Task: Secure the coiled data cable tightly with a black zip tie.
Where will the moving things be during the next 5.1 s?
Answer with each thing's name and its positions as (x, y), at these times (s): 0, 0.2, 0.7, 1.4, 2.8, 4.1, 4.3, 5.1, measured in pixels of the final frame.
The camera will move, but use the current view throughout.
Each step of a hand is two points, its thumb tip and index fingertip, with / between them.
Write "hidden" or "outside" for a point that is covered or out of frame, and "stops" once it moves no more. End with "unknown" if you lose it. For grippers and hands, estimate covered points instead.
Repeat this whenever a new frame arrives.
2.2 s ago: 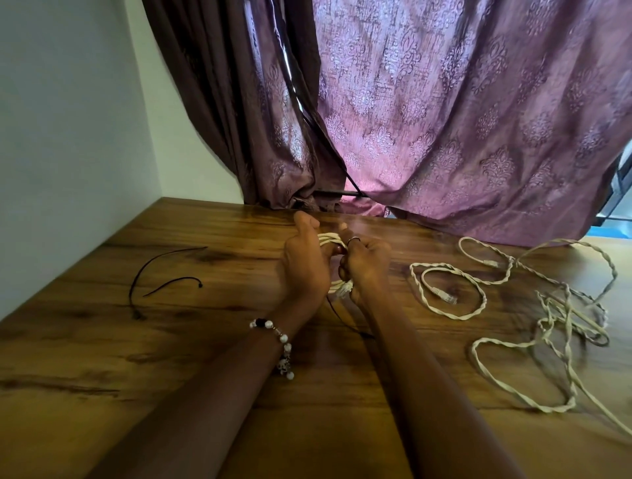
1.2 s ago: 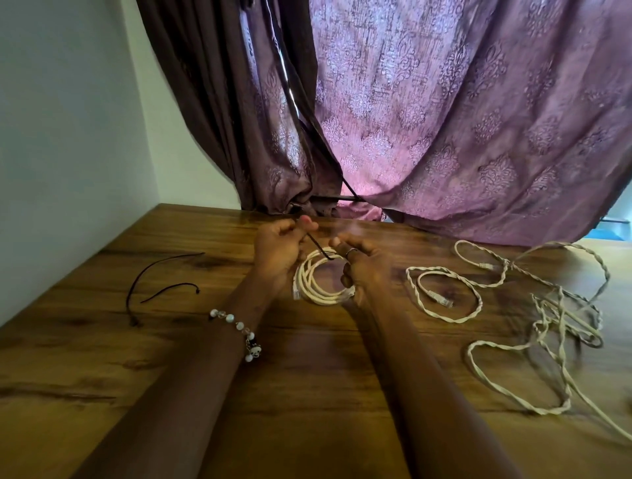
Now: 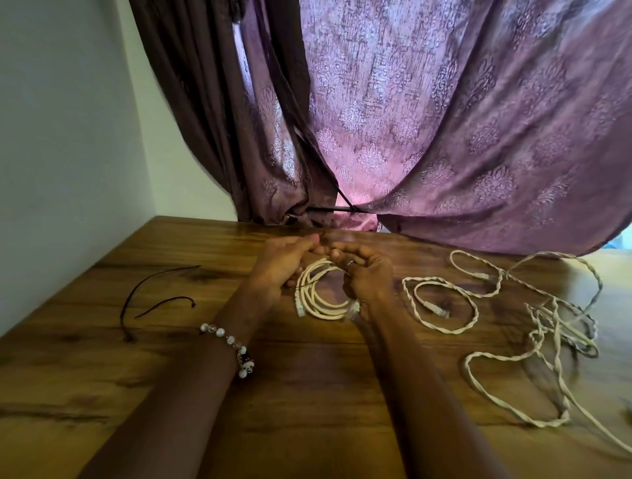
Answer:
coiled white data cable: (326, 290) (330, 289) (332, 291) (332, 292) (329, 293) (335, 307) (338, 317) (325, 307)
black zip tie: (326, 252) (327, 253) (327, 265) (326, 268) (324, 276) (328, 285) (312, 269) (315, 269)
left hand: (316, 238)/(322, 253) (313, 241)/(319, 254) (324, 250)/(324, 260) (322, 251)/(325, 261) (325, 250)/(324, 262) (328, 233)/(326, 241) (246, 199)/(252, 206) (314, 246)/(312, 258)
right hand: (334, 256)/(331, 248) (338, 253)/(335, 248) (339, 255)/(337, 247) (338, 255)/(336, 246) (335, 254)/(334, 247) (325, 265)/(322, 268) (321, 278)/(318, 280) (317, 267)/(318, 275)

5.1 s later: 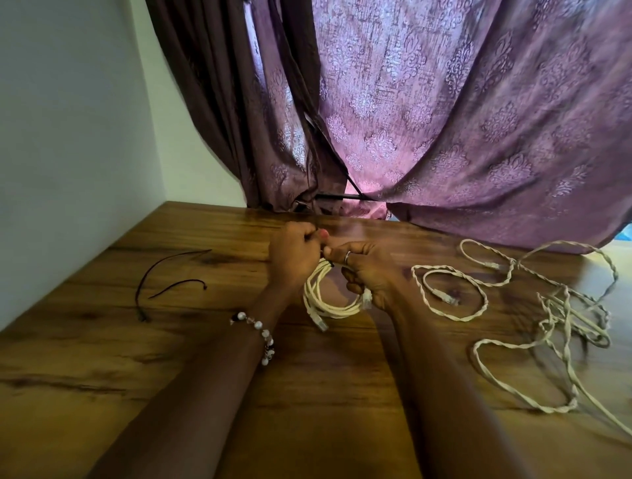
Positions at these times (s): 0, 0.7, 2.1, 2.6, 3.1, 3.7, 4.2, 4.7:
coiled white data cable: (334, 291) (332, 289) (353, 298) (315, 275) (336, 274) (344, 278) (334, 271) (322, 266)
black zip tie: (325, 255) (330, 253) (364, 264) (332, 238) (333, 271) (350, 250) (344, 235) (329, 234)
left hand: (324, 232)/(321, 244) (336, 232)/(342, 237) (360, 263)/(360, 266) (319, 240)/(317, 241) (342, 256)/(344, 245) (353, 260)/(350, 242) (339, 250)/(340, 240) (319, 242)/(322, 239)
right hand: (327, 252)/(327, 260) (335, 255)/(327, 254) (375, 239)/(376, 230) (334, 263)/(326, 248) (354, 244)/(342, 258) (352, 248)/(352, 240) (343, 238)/(342, 237) (326, 249)/(324, 242)

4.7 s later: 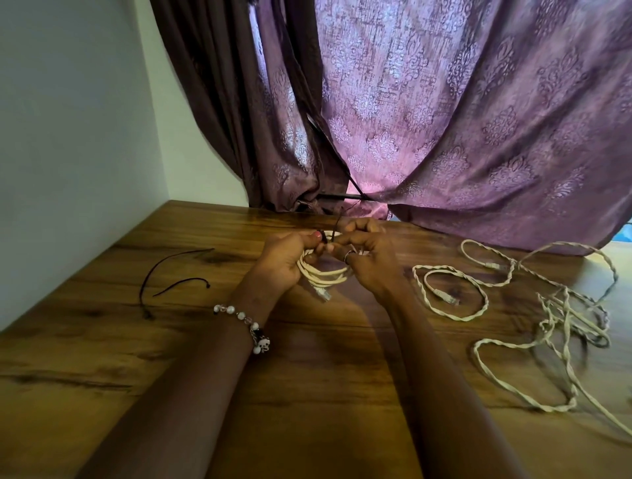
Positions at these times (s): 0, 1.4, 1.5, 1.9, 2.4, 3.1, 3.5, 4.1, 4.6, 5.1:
coiled white data cable: (324, 265) (349, 278) (350, 278) (341, 275) (326, 271) (333, 263) (337, 268) (345, 274) stops
black zip tie: (331, 233) (358, 250) (360, 249) (355, 241) (327, 241) (329, 239) (338, 239) (352, 245) (350, 240) (347, 243)
left hand: (321, 241)/(324, 239) (359, 260)/(359, 245) (357, 254)/(360, 249) (347, 244)/(353, 243) (319, 240)/(325, 238) (332, 239)/(333, 230) (339, 242)/(339, 229) (358, 256)/(354, 244) (354, 249)/(351, 241) (351, 254)/(351, 244)
right hand: (328, 249)/(326, 241) (358, 247)/(359, 240) (361, 244)/(365, 237) (359, 243)/(354, 234) (331, 250)/(330, 238) (354, 242)/(348, 238) (353, 250)/(341, 249) unknown

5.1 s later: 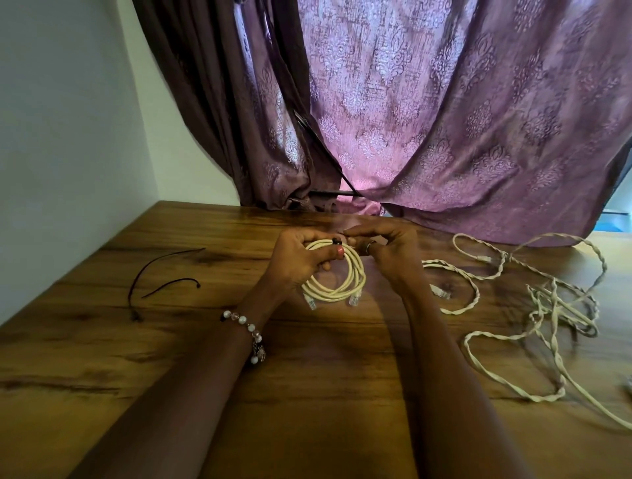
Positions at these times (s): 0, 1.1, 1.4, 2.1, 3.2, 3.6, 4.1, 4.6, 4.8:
left hand: (341, 250)/(341, 241) (335, 247)/(342, 242) (334, 246)/(342, 241) (333, 250)/(337, 250) (336, 250)/(334, 241) (338, 251)/(333, 244) (336, 249)/(331, 234) (336, 250)/(328, 238) (327, 243)/(321, 233)
right hand: (351, 240)/(348, 226) (357, 252)/(347, 238) (354, 251)/(345, 240) (354, 250)/(337, 242) (345, 246)/(346, 239) (347, 249)/(348, 238) unknown

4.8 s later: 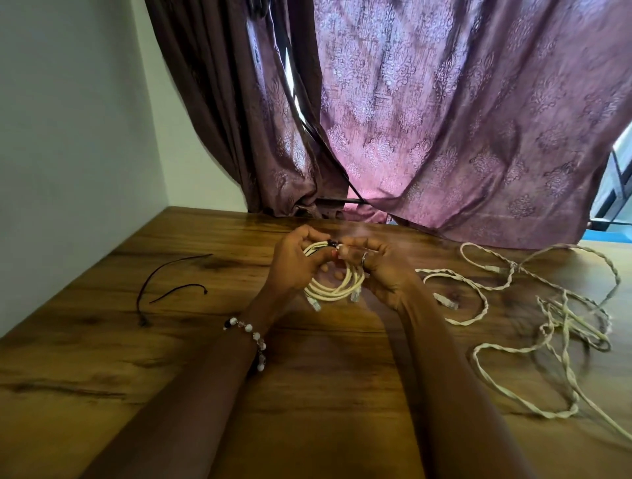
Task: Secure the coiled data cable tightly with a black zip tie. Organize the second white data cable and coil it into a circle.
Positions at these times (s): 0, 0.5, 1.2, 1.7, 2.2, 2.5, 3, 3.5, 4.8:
coiled white data cable: (334, 272) (337, 277) (331, 266) (406, 251) outside (623, 360) outside stops
black zip tie: (333, 243) (337, 246) (324, 244) (439, 242) outside outside outside outside hidden
twisted white data cable: (502, 287) (502, 287) (502, 287) (502, 287) (502, 287) (505, 289) (520, 291) (431, 209) (346, 234)
twisted white data cable: (561, 331) (561, 331) (561, 331) (561, 331) (561, 331) (561, 331) (561, 331) (483, 327) (536, 346)
left hand: (334, 251)/(328, 241) (336, 252)/(333, 245) (317, 235)/(326, 244) (395, 256)/(399, 257) (532, 334)/(545, 338) (570, 347)/(562, 365) (587, 325)/(567, 327) (353, 172)/(368, 188) (290, 232)/(305, 225)
right hand: (346, 260)/(346, 249) (346, 249)/(342, 249) (351, 264)/(350, 258) (462, 256)/(461, 257) outside outside outside (491, 302)/(497, 261) (372, 275)/(372, 263)

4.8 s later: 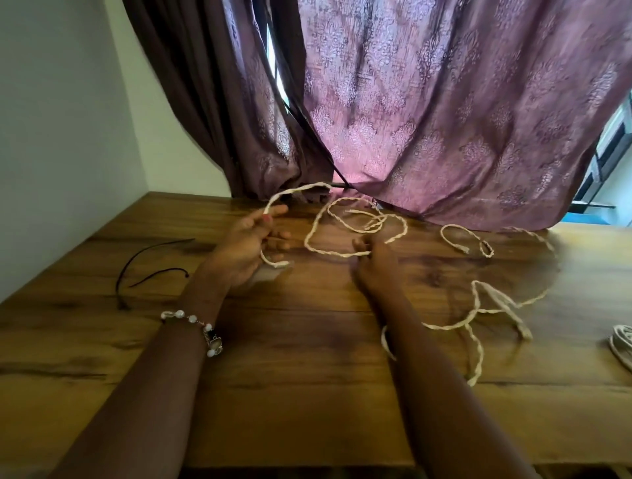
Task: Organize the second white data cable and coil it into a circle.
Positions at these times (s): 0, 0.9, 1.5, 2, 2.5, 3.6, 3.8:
twisted white data cable: (331, 217) (364, 205) (357, 227) (327, 244) (322, 213) (317, 235) (319, 237)
left hand: (271, 214)/(286, 206) (266, 196)/(286, 201) (273, 206)/(284, 201) (312, 239)/(332, 260) (274, 200)/(284, 218) (299, 225)/(308, 230) (304, 219)/(321, 247)
right hand: (355, 256)/(355, 245) (346, 249)/(354, 218) (271, 283)/(241, 269) (337, 220)/(339, 205) (341, 234)/(326, 218) (313, 242)/(322, 224) (335, 235)/(348, 224)

